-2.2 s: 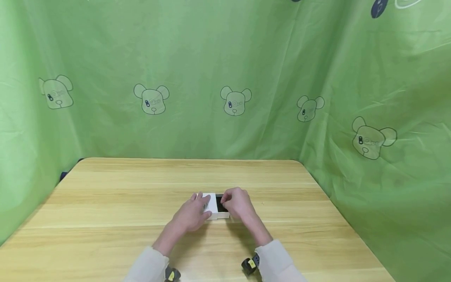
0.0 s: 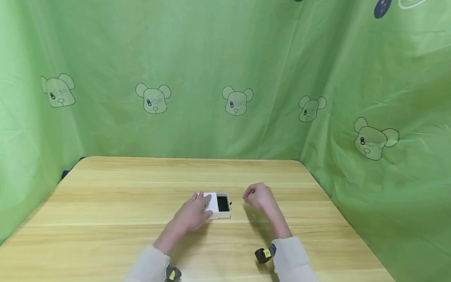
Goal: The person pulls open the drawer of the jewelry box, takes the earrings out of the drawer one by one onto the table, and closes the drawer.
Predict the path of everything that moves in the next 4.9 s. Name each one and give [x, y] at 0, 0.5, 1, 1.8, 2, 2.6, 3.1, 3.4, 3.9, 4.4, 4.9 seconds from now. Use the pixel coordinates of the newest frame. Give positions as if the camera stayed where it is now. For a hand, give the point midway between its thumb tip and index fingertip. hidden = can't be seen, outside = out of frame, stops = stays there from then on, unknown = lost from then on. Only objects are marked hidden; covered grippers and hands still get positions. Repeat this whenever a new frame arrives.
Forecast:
tiny earring: [245, 202] [254, 201] [259, 202] [261, 205] [261, 206] [261, 205] hidden hidden hidden hidden hidden
right hand: [257, 199] [267, 197] [272, 200] [273, 203] [273, 203] [273, 204] [271, 202] [267, 195] [257, 194] [249, 195] [242, 199]

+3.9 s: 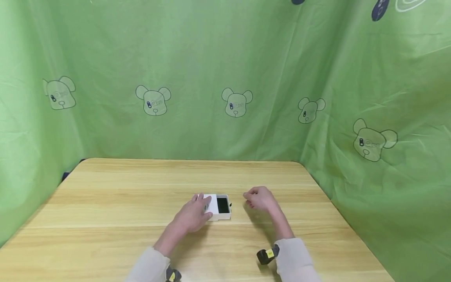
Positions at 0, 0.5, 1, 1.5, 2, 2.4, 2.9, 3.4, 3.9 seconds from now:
right hand: [256, 196] [249, 197] [242, 201] [240, 202] [239, 202] [238, 203] [234, 204] [227, 205] unknown

